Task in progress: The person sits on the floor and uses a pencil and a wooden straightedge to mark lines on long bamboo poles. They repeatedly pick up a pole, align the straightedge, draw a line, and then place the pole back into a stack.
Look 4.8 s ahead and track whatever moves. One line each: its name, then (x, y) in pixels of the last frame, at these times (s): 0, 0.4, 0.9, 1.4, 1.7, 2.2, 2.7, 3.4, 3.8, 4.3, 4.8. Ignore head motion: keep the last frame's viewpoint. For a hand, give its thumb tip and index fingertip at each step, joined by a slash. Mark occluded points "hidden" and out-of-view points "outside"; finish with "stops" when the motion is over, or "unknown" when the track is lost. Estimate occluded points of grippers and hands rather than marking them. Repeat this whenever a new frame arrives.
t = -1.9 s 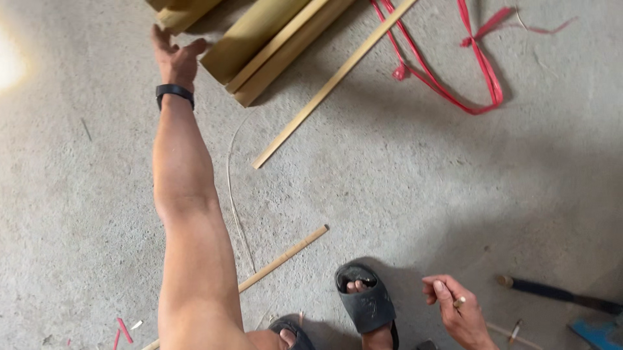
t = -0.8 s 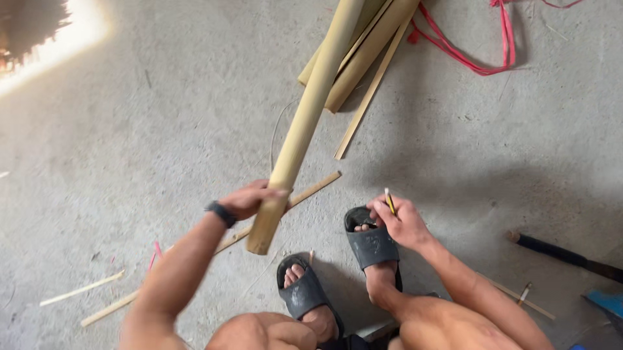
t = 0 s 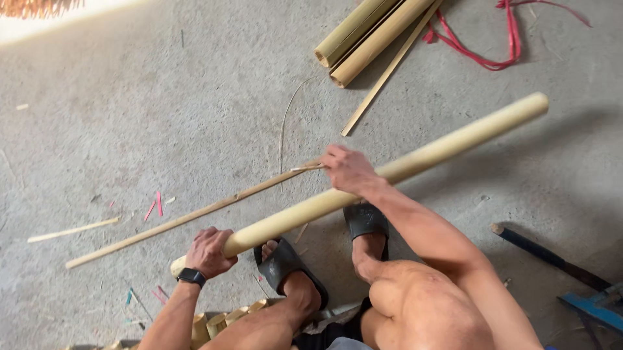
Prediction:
yellow and black pencil: (310, 168) (307, 181) (322, 169) (413, 151) (405, 125) (329, 122) (349, 133) (331, 174) (319, 181) (314, 176) (315, 177)
thin wooden straightedge: (200, 213) (204, 219) (182, 192) (373, 12) (333, 51) (275, 37) (244, 96) (266, 194) (261, 197) (264, 193) (274, 189)
pale green bamboo pole: (370, 184) (358, 208) (338, 207) (221, 92) (184, 154) (243, 198) (279, 193) (268, 202) (267, 205) (272, 199) (278, 199)
left hand: (232, 252)/(230, 234) (237, 250)/(236, 233) (292, 235)/(286, 217) (270, 160)/(259, 145) (195, 149)/(201, 143) (222, 196)/(229, 196) (244, 200)/(251, 214) (144, 235)/(114, 243) (140, 236)/(123, 242) (141, 237)/(123, 245) (138, 230)/(122, 234)
right hand: (327, 169)/(323, 166) (320, 184)/(315, 169) (342, 165)/(337, 165) (391, 145)/(404, 133) (395, 132)/(390, 120) (334, 124)/(344, 105) (350, 136)/(344, 122) (331, 181)/(326, 171) (321, 187)/(312, 177) stops

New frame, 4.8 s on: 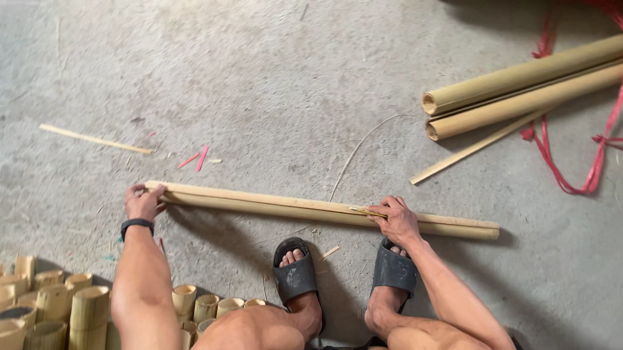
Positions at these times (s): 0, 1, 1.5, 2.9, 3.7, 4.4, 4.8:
yellow and black pencil: (369, 212) (361, 211) (422, 216) (415, 222) (403, 222) stops
thin wooden straightedge: (321, 205) (300, 199) (254, 192) (238, 189) (248, 173) stops
pale green bamboo pole: (321, 216) (296, 207) (251, 199) (246, 197) (244, 195) stops
left hand: (164, 185)/(145, 182) (307, 212)/(314, 195) (244, 209)/(254, 190) (260, 195)/(260, 186) (332, 229)/(337, 209) (330, 227)/(333, 207) (332, 228)/(333, 206)
right hand: (370, 219)/(368, 210) (378, 211)/(374, 202) (396, 212)/(394, 214) (384, 217)/(387, 219) (377, 220)/(382, 222) stops

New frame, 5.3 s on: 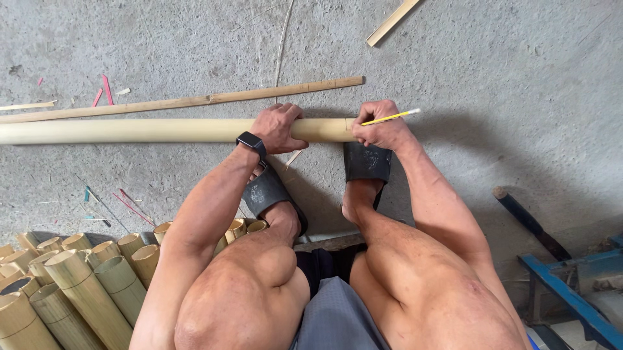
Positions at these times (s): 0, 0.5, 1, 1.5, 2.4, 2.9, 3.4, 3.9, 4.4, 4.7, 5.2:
yellow and black pencil: (386, 119) (382, 120) (382, 121) (383, 121) (413, 129) (375, 134) (366, 143) (430, 84) (455, 96) (460, 117) (478, 39)
pale green bamboo pole: (180, 130) (180, 133) (181, 133) (181, 134) (150, 138) outside outside hidden hidden hidden hidden
left hand: (304, 144)/(298, 117) (307, 145)/(298, 119) (307, 144)/(302, 121) (308, 145)/(300, 122) (302, 150)/(295, 114) (59, 276)/(5, 265) (102, 316)/(63, 323) (122, 215)/(93, 201) (375, 8)/outside outside (254, 111)/(275, 102)
right hand: (353, 128)/(360, 129) (353, 130)/(360, 132) (353, 131)/(359, 133) (354, 131)/(361, 132) (366, 114)/(368, 116) (335, 124)/(340, 127) (328, 141)/(333, 144) (402, 76)/(390, 82) (435, 90)/(423, 91) (444, 110)/(429, 109) (452, 50)/(442, 48)

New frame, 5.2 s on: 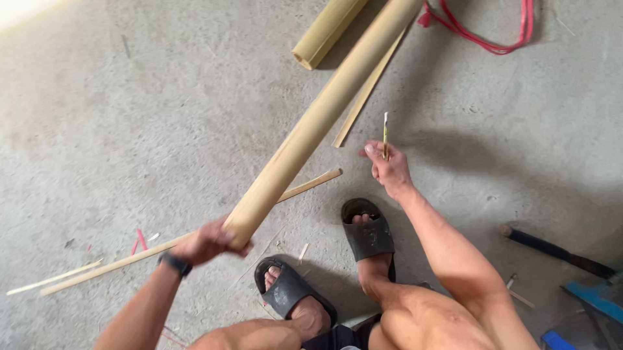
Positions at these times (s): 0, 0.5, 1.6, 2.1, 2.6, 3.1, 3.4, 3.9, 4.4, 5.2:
yellow and black pencil: (386, 136) (367, 122) (333, 157) (362, 189) (370, 187) (357, 181) (358, 186) (353, 183) (353, 183) (351, 207)
thin wooden straightedge: (190, 236) (190, 236) (216, 221) (282, 223) (303, 209) (318, 198) (316, 198) (313, 199) (317, 201) (187, 269)
split tan bamboo pole: (326, 112) (319, 167) (316, 205) (311, 210) (310, 214) (313, 209) (314, 208) (316, 206) (321, 207) (184, 280)
left hand: (231, 232)/(251, 217) (193, 309)/(203, 310) (169, 280)/(162, 273) (168, 277)/(155, 273) (162, 275)/(152, 275) (162, 272)/(150, 273) (159, 272)/(147, 273) (269, 227)/(245, 204) (311, 214)/(308, 194) (192, 286)/(189, 261)
right hand: (368, 149)/(367, 146) (338, 135)/(343, 140) (357, 162)/(353, 158) (361, 201)/(357, 185) (372, 196)/(367, 184) (357, 190)/(354, 178) (357, 191)/(356, 180) (352, 191)/(355, 179) (354, 193)/(358, 181) (325, 225)/(330, 223)

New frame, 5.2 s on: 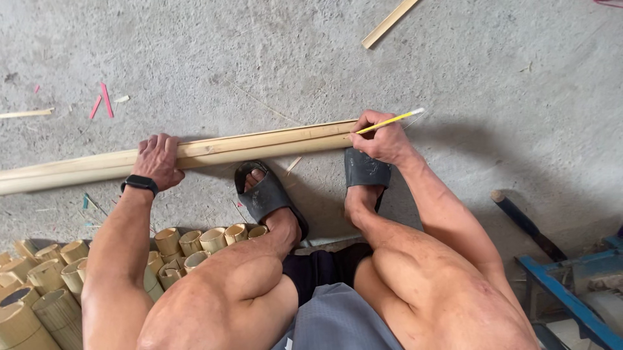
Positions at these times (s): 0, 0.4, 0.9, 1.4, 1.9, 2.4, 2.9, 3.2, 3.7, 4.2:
yellow and black pencil: (387, 122) (376, 135) (384, 131) (400, 146) (402, 149) (379, 131) stops
thin wooden straightedge: (175, 151) (183, 152) (182, 151) (186, 139) (183, 126) stops
left hand: (176, 171)/(175, 142) (180, 173)/(177, 144) (179, 172)/(176, 141) (274, 127)/(274, 119) (302, 158)/(306, 128) stops
right hand: (351, 137)/(357, 136) (346, 137)/(353, 136) (347, 134)/(353, 137) (364, 137)/(372, 128) (364, 136)/(371, 126) (344, 134)/(350, 135) (345, 134)/(352, 134) (344, 133)/(352, 134) (345, 135)/(352, 135) (347, 140)/(354, 140)

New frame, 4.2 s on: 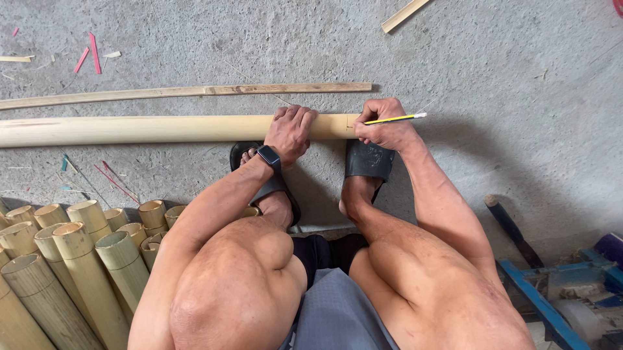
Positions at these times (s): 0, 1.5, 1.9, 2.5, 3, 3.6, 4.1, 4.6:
yellow and black pencil: (389, 120) (388, 119) (390, 125) (415, 144) (416, 144) (392, 136) (388, 130) (409, 133)
split tan bamboo pole: (180, 129) (183, 121) (182, 119) stops
left hand: (304, 136)/(315, 112) (307, 134)/(312, 110) (308, 130)/(314, 104) (315, 144)/(324, 104) (312, 124)/(321, 100) (314, 123)/(317, 104) (315, 124)/(317, 104) (325, 140)/(326, 109)
right hand: (357, 127)/(363, 128) (357, 128)/(365, 129) (357, 129)/(361, 129) (374, 128)/(384, 125) (374, 128)/(384, 124) (354, 129)/(359, 127) (354, 122)/(360, 123) (367, 118)/(371, 122)

